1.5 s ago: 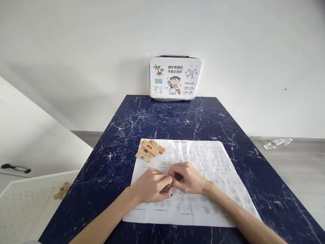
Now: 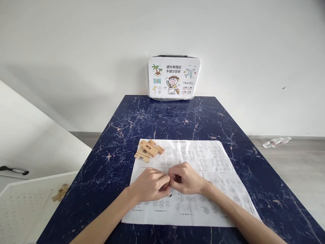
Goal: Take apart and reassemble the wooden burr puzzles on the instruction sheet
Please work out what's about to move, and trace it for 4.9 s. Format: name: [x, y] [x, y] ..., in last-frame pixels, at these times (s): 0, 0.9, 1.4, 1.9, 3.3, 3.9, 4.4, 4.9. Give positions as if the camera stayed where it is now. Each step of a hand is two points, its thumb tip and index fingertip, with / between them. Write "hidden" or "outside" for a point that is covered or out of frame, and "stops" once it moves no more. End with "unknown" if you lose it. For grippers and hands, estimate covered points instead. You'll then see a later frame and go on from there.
flat slotted wooden slat: [149, 147] [149, 147] [149, 147] [149, 147] [149, 147] [153, 149] [154, 148] [168, 134]
flat slotted wooden slat: [157, 147] [157, 147] [157, 147] [157, 147] [157, 147] [158, 148] [159, 149] [162, 141]
left hand: [165, 182]/[162, 190] [166, 182]/[162, 190] [166, 182]/[162, 190] [165, 183]/[162, 190] [155, 155]/[149, 141] [158, 157]/[152, 140] [150, 155]/[147, 141] [156, 157]/[152, 149]

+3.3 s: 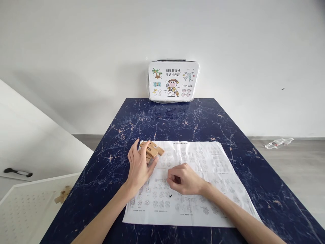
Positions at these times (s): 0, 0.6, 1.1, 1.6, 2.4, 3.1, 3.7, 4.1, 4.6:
flat slotted wooden slat: [150, 149] [153, 150] [154, 150] [168, 136] stops
flat slotted wooden slat: [158, 149] [159, 150] [160, 150] [162, 142] stops
notched wooden burr block: hidden hidden hidden hidden [164, 165] [169, 156] [170, 155] stops
notched wooden burr block: hidden hidden hidden hidden [154, 165] [156, 166] [155, 166] [160, 159] [150, 153]
left hand: [156, 156]/[149, 142] [158, 158]/[152, 141] [151, 156]/[148, 143] [157, 158]/[152, 151] [166, 174]/[160, 155] [169, 186]/[164, 152] [165, 185]/[159, 159] [162, 162]/[161, 153] [147, 146]/[153, 152]
right hand: [172, 180]/[175, 185] [171, 180]/[176, 185] [171, 180]/[176, 185] [171, 179]/[176, 185] [169, 168]/[167, 162] [172, 159]/[173, 159] [173, 158]/[174, 157] stops

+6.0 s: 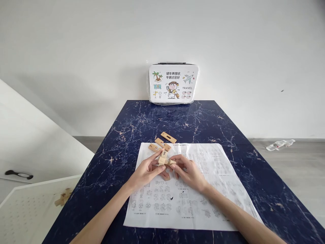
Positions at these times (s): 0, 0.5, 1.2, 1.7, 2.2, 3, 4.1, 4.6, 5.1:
notched wooden burr block: [170, 162] [171, 165] [167, 165] [178, 158] [172, 157] [169, 162] [170, 165] stops
notched wooden burr block: [163, 157] [161, 169] [158, 159] [154, 157] [156, 154] [162, 160] [164, 165] [166, 168] [167, 171]
left hand: [166, 167]/[165, 149] [167, 169]/[170, 156] [162, 160]/[165, 163] [157, 155]/[162, 158] [162, 159]/[164, 152] [167, 168]/[163, 149] [172, 179]/[168, 157] [173, 182]/[170, 158] [175, 186]/[173, 160]
right hand: [172, 164]/[170, 162] [171, 170]/[168, 166] [169, 175]/[167, 165] [178, 156]/[175, 156] [176, 161]/[168, 157] [174, 160]/[169, 161] [172, 164]/[173, 170] [174, 163]/[179, 177] [175, 162]/[178, 181]

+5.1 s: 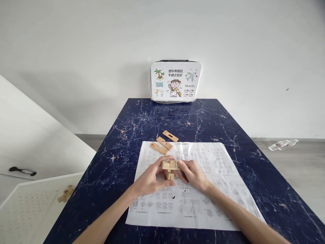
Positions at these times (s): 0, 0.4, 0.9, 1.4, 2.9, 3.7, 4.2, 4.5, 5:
notched wooden burr block: [172, 165] [171, 165] [168, 160] [156, 150] [159, 152] [168, 162] [164, 159] [167, 162] [168, 163]
notched wooden burr block: [169, 169] [170, 170] [167, 164] [158, 154] [161, 157] [170, 167] [166, 164] [169, 167] [169, 166]
notched wooden burr block: hidden hidden hidden [169, 171] [175, 154] [178, 167] [176, 165] [176, 168] [173, 170]
left hand: [177, 185]/[175, 159] [177, 187]/[174, 160] [173, 176]/[169, 157] [164, 158]/[161, 149] [168, 163]/[161, 149] [174, 175]/[170, 155] [171, 173]/[167, 152] [174, 177]/[170, 156] [175, 178]/[170, 156]
right hand: [177, 160]/[180, 179] [176, 162]/[180, 179] [177, 160]/[180, 173] [165, 180]/[164, 161] [177, 159]/[173, 159] [181, 170]/[168, 164] [180, 171]/[168, 162] [179, 172]/[169, 163] [175, 175]/[165, 161]

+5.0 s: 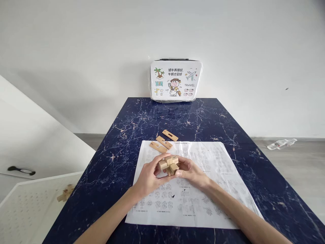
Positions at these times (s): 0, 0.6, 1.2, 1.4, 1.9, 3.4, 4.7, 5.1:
flat slotted wooden slat: [170, 136] [170, 136] [170, 136] [170, 136] [170, 136] [170, 136] [161, 138] [158, 139]
flat slotted wooden slat: [158, 147] [158, 147] [158, 147] [158, 147] [158, 147] [157, 148] [155, 155] [153, 156]
notched wooden burr block: [168, 162] [169, 161] [168, 161] [168, 162] [167, 166] [207, 139] stops
notched wooden burr block: [169, 165] [169, 166] [168, 167] [169, 167] [169, 166] [207, 140] stops
notched wooden burr block: [173, 169] [172, 169] [170, 165] [170, 165] [172, 170] [208, 140] stops
left hand: [175, 177]/[170, 155] [175, 176]/[170, 155] [174, 178]/[170, 156] [175, 178]/[170, 156] [175, 180]/[173, 157] [162, 162]/[162, 148] [156, 158]/[158, 153] [156, 157]/[153, 154]
right hand: [175, 174]/[165, 160] [177, 173]/[167, 164] [174, 164]/[172, 160] [174, 163]/[173, 163] [175, 161]/[176, 172] [208, 136]/[212, 137] [160, 140]/[158, 136] [162, 141]/[158, 140]

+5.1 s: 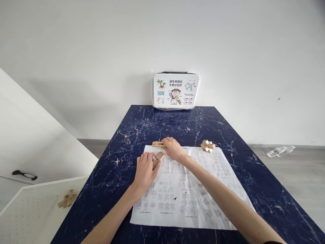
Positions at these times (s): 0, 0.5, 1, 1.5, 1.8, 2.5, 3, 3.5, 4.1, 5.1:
flat slotted wooden slat: [160, 144] [175, 165] [172, 167] [170, 169] [170, 169] [179, 157] [177, 152] [176, 153] [176, 153] [173, 154]
flat slotted wooden slat: [166, 151] [175, 159] [178, 158] [179, 158] [184, 157] stops
flat slotted wooden slat: [157, 159] [158, 160] [159, 159] [160, 160] [160, 157] [160, 152] [169, 159] stops
left hand: [159, 161]/[156, 158] [160, 161]/[157, 160] [160, 161]/[158, 157] [160, 161]/[162, 161] [161, 158]/[162, 158] [161, 154]/[163, 154] [168, 162]/[173, 163] stops
right hand: [165, 146]/[161, 145] [183, 165]/[177, 162] [182, 160]/[179, 160] [181, 159]/[179, 158] [175, 166]/[174, 160] [183, 158]/[182, 163] [182, 160]/[175, 150] [181, 163]/[176, 149] [184, 163]/[176, 150] [180, 165]/[173, 151]

